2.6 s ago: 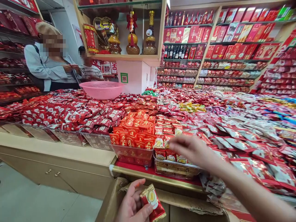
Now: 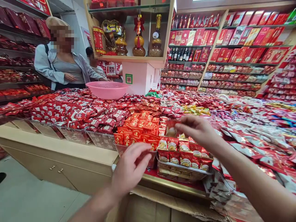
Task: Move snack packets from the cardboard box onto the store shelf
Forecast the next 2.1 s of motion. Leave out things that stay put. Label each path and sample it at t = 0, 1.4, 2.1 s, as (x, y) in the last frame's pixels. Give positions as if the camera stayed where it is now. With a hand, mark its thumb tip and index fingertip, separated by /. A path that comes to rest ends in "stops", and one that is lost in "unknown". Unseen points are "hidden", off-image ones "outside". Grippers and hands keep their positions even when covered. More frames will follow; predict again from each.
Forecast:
left hand: (151, 156)/(154, 148) (162, 129)/(166, 129) (165, 128)/(167, 128)
right hand: (174, 128)/(175, 130) (169, 122)/(166, 122) (179, 126)/(178, 127)

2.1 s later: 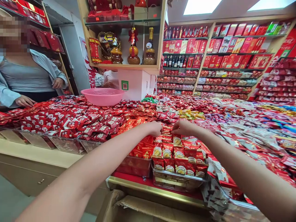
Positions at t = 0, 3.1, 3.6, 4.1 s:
red and gold durian snack packet: hidden hidden (182, 200) (175, 204)
right hand: (173, 132)/(173, 133) (209, 194)/(203, 184) (188, 199)/(184, 196) (177, 216)/(176, 203)

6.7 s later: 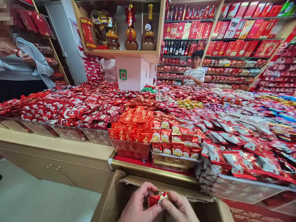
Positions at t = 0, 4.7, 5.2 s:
left hand: (161, 205)/(158, 195) (137, 169)/(138, 166) (141, 176)/(142, 173)

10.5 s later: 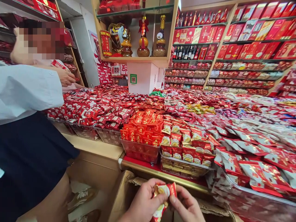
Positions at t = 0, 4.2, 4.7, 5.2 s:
right hand: (170, 197)/(166, 193) (168, 115)/(167, 117) (166, 119)/(165, 120) (168, 178)/(166, 179)

